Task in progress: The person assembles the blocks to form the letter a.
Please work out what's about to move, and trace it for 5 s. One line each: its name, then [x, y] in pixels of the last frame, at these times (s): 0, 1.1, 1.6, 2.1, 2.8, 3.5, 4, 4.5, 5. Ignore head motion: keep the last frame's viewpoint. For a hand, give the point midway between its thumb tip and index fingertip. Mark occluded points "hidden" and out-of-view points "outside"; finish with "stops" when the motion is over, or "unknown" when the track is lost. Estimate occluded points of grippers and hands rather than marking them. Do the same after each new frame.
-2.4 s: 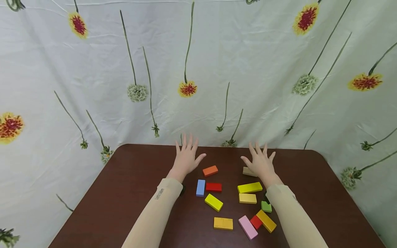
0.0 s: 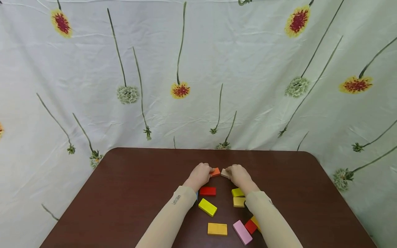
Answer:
right hand: [220, 173] [220, 172] [219, 172] [219, 172] [234, 184] [234, 191] [233, 184] [231, 181] [232, 181]

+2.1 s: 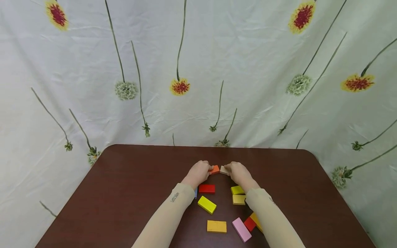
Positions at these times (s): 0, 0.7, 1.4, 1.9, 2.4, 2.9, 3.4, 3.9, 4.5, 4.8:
right hand: [218, 170] [233, 182] [234, 189] [233, 182] [231, 179] [232, 179] [231, 185] stops

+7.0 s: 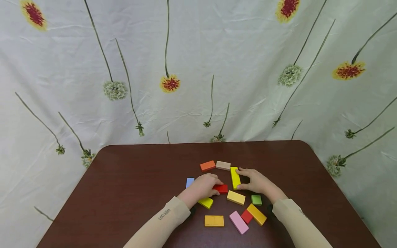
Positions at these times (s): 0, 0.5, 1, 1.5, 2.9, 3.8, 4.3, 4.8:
blue block: [190, 183] [190, 183] [190, 183] [190, 183] [189, 185] [195, 182] [206, 188] [209, 191]
left hand: [214, 189] [218, 191] [220, 191] [220, 192] [184, 184] [190, 182] [202, 186] [203, 190]

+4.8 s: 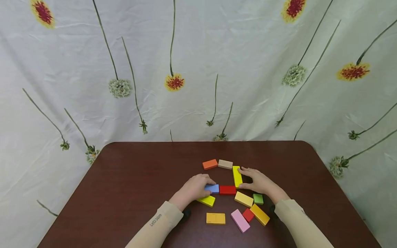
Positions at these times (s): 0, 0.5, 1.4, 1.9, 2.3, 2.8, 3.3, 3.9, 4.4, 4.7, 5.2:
pale yellow block: [244, 199] [244, 199] [244, 199] [244, 199] [244, 199] [244, 199] [244, 199] [244, 199] [242, 206] [241, 210] [242, 212]
left hand: [205, 188] [206, 189] [214, 190] stops

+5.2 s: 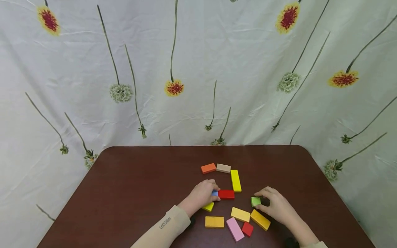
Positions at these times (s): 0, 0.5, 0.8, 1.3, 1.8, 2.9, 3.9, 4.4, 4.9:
small green block: [256, 202] [254, 202] [248, 198] [239, 197] [238, 195] stops
right hand: [246, 203] [246, 204] [240, 199] [232, 200] [231, 198] [233, 204] [230, 210] [232, 209] [232, 213]

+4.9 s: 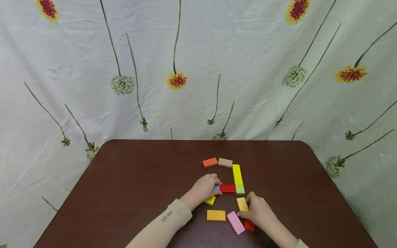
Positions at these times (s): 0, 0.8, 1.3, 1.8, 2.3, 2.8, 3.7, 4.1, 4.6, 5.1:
short bright yellow block: [210, 201] [210, 201] [210, 201] [210, 201] [210, 201] [210, 201] [210, 201] [209, 198] [210, 197] [200, 197]
left hand: [214, 189] [214, 189] [214, 189] [214, 189] [214, 189] [214, 189] [199, 177] [196, 190] [201, 196] [192, 198]
right hand: [234, 208] [233, 204] [233, 203] [235, 192] stops

